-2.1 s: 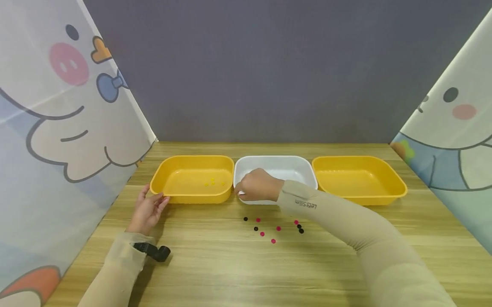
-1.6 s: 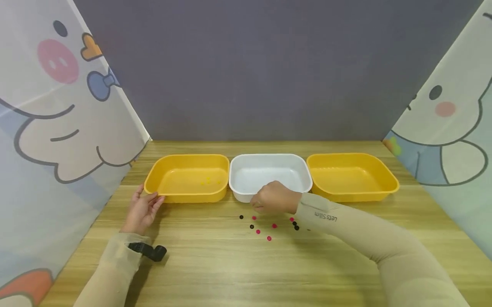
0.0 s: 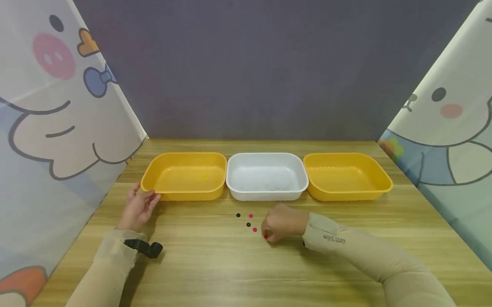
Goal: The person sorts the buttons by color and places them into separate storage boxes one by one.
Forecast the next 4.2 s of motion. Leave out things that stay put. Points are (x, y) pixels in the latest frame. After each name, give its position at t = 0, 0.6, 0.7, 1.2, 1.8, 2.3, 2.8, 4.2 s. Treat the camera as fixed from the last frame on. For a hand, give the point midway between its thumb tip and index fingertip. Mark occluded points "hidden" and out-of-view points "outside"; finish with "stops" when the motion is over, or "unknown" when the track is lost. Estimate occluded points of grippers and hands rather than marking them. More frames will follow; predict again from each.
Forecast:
pink button: (266, 237) (266, 236) (265, 236) (270, 224) (272, 204) (270, 199) (271, 186) (260, 165)
right hand: (268, 243) (268, 242) (269, 242) (274, 228) (275, 207) (272, 201) (272, 189) (262, 163)

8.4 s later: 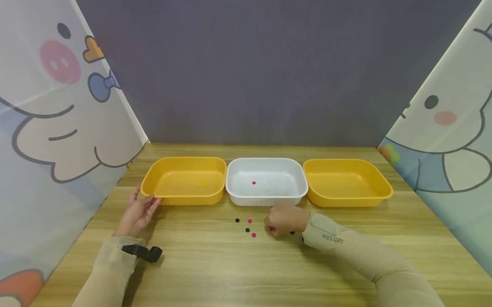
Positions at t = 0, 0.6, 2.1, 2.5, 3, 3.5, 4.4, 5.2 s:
pink button: (271, 229) (273, 217) (265, 173) (265, 170) (257, 169) (259, 172) (257, 183) (257, 183)
right hand: (274, 234) (277, 222) (268, 175) (267, 171) (261, 172) (262, 171) (269, 186) (261, 228)

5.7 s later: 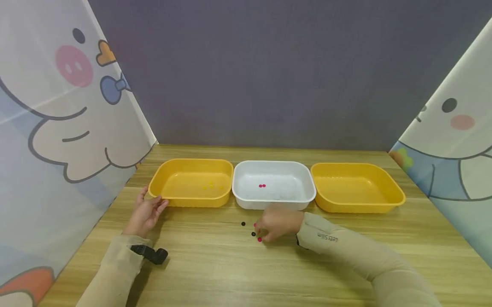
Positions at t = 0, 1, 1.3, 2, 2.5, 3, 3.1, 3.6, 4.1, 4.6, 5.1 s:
pink button: (260, 240) (259, 239) (259, 238) (260, 228) (256, 211) (256, 203) (258, 200) (265, 190) (278, 180) (281, 172) (277, 165)
right hand: (260, 243) (261, 245) (262, 245) (262, 235) (257, 215) (257, 206) (259, 204) (267, 193) (281, 186) (284, 178) (280, 169)

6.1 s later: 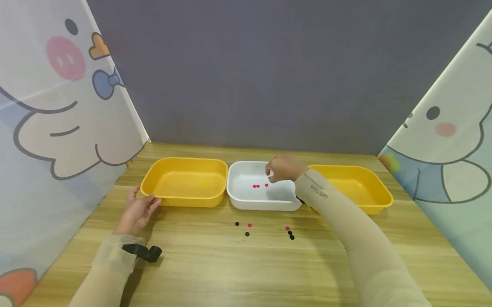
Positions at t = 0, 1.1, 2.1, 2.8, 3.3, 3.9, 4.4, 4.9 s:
pink button: (250, 225) (250, 225) (251, 225) (252, 225) (252, 226) (251, 222) (250, 211) (251, 199)
right hand: (270, 180) (251, 225) (253, 232) (255, 232) (255, 231) (253, 228) (253, 216) (254, 202)

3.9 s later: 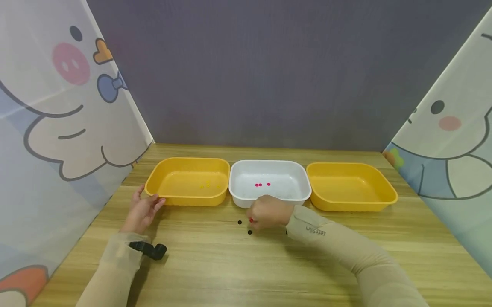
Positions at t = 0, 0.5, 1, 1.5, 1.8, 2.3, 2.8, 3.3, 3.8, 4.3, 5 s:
pink button: (252, 220) (251, 209) (252, 197) (255, 185) (257, 174) (261, 167) (257, 165) (258, 172) (255, 181) stops
right hand: (254, 227) (255, 215) (255, 201) (258, 186) (260, 176) (264, 169) (258, 167) (260, 172) (260, 174) (262, 180) (279, 213)

